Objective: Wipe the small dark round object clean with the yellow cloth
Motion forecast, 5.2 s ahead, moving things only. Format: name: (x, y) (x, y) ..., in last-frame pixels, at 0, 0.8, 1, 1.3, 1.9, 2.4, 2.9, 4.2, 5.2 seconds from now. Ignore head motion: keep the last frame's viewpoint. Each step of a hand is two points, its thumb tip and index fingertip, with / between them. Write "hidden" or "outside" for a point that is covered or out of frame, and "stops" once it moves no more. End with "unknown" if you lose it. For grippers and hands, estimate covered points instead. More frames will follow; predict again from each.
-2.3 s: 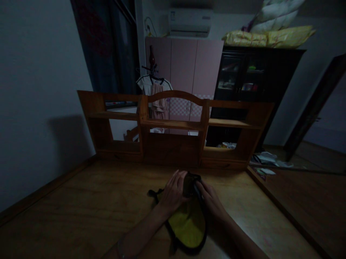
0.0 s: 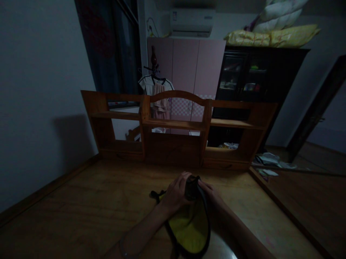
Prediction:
yellow cloth with dark trim: (189, 222) (189, 222) (189, 222) (189, 222) (194, 213) (191, 206) (191, 213) (194, 217) (197, 210)
left hand: (195, 199)/(191, 175) (192, 197)/(197, 179) (191, 195)/(200, 180) (196, 201)/(201, 180) (194, 204)/(200, 180) (195, 195)/(193, 175) (191, 198)/(198, 180) (195, 196)/(190, 173) (196, 194)/(188, 173)
right hand: (200, 183)/(194, 183) (196, 190)/(192, 182) unknown

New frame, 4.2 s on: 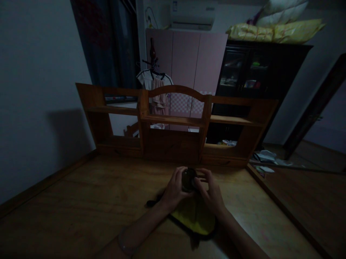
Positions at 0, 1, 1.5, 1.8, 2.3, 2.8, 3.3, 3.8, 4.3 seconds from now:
yellow cloth with dark trim: (191, 212) (195, 205) (184, 211) (185, 210) (184, 207) (184, 205) stops
left hand: (193, 192)/(189, 169) (194, 189)/(187, 169) (188, 187)/(188, 171) (191, 189)/(186, 170) (190, 185)/(185, 169) (189, 187)/(185, 169) (187, 184)/(185, 169) stops
right hand: (199, 181)/(199, 171) (206, 175)/(201, 172) (185, 200)/(181, 183) (192, 200)/(187, 182) (191, 200)/(186, 190) (191, 201)/(188, 196) (191, 198)/(184, 191) (192, 199)/(184, 188) (193, 193)/(186, 188)

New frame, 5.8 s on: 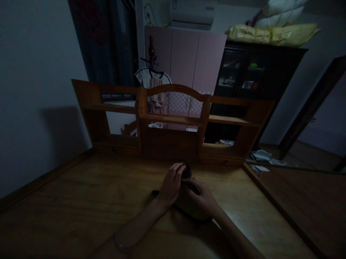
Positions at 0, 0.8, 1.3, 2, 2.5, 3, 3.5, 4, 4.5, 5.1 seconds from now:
small dark round glass object: (185, 175) (184, 174) (185, 174) (184, 174) (182, 171) (183, 174) (184, 175) (184, 176) (186, 179) (188, 183)
yellow cloth with dark trim: (187, 204) (184, 200) (187, 211) (185, 211) (182, 209) (184, 213) (189, 206) (189, 203) (190, 205) (189, 212)
left hand: (180, 179)/(186, 166) (176, 182)/(185, 167) (179, 178)/(185, 166) (179, 179)/(184, 166) (177, 176)/(182, 163) (181, 180)/(183, 165) (189, 182)/(183, 164) (189, 183)/(183, 165) (193, 189)/(186, 168) (191, 193)/(190, 171)
right hand: (189, 190)/(182, 181) (193, 197)/(181, 179) (192, 200)/(181, 181) (187, 196)/(181, 179) (188, 197)/(180, 177) (190, 193)/(184, 181) (200, 181)/(195, 179) (201, 174)/(195, 172) (199, 175)/(192, 171) (191, 183)/(190, 173)

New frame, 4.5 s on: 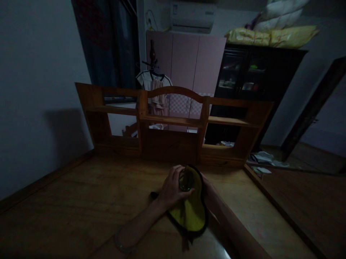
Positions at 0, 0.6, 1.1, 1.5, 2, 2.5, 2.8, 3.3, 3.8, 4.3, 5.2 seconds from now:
small dark round glass object: (185, 180) (187, 184) (188, 185) stops
yellow cloth with dark trim: (189, 206) (189, 213) (188, 213) (188, 216) (188, 216) (189, 216) (189, 214) (189, 215) (189, 215) (188, 217) (190, 218)
left hand: (192, 189)/(186, 168) (191, 194)/(189, 172) (190, 195)/(191, 174) (193, 198)/(193, 176) (194, 200)/(193, 175) (192, 197)/(192, 174) (194, 196)/(190, 172) (195, 198)/(192, 174) stops
right hand: (198, 176)/(191, 171) (190, 183)/(190, 174) (193, 184)/(189, 176) (195, 184)/(192, 181) (195, 185)/(193, 182) (194, 185)/(191, 182) (194, 185)/(191, 175) (191, 184)/(188, 175) (192, 183)/(189, 177) (194, 184)/(190, 180) (192, 187)/(189, 177)

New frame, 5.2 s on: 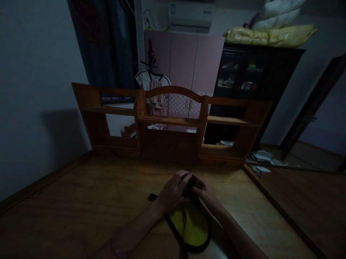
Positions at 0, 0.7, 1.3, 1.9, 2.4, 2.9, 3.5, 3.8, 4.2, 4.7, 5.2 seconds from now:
small dark round glass object: (189, 187) (190, 190) (190, 189) (198, 176) (198, 176) (195, 180) (190, 185) (185, 177) (186, 178) (185, 181) (186, 183)
yellow cloth with dark trim: (189, 219) (189, 220) (187, 220) (185, 201) (184, 200) (182, 200) (180, 202) (181, 202) stops
left hand: (192, 198)/(192, 175) (191, 199)/(195, 179) (193, 198)/(195, 177) (182, 178)/(178, 175) (171, 180)/(173, 179) (178, 179)/(181, 165) (191, 197)/(194, 174) (190, 187)/(184, 166) (192, 190)/(187, 169) (188, 189)/(188, 170) (185, 190)/(190, 171)
right hand: (191, 188)/(188, 177) (190, 187)/(187, 178) (191, 185)/(187, 180) (199, 178)/(197, 179) (200, 178)/(199, 177) unknown

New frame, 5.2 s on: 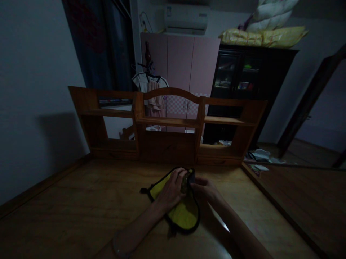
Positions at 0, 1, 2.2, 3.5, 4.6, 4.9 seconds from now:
left hand: (184, 190)/(189, 172) (186, 193)/(191, 176) (189, 197)/(189, 175) stops

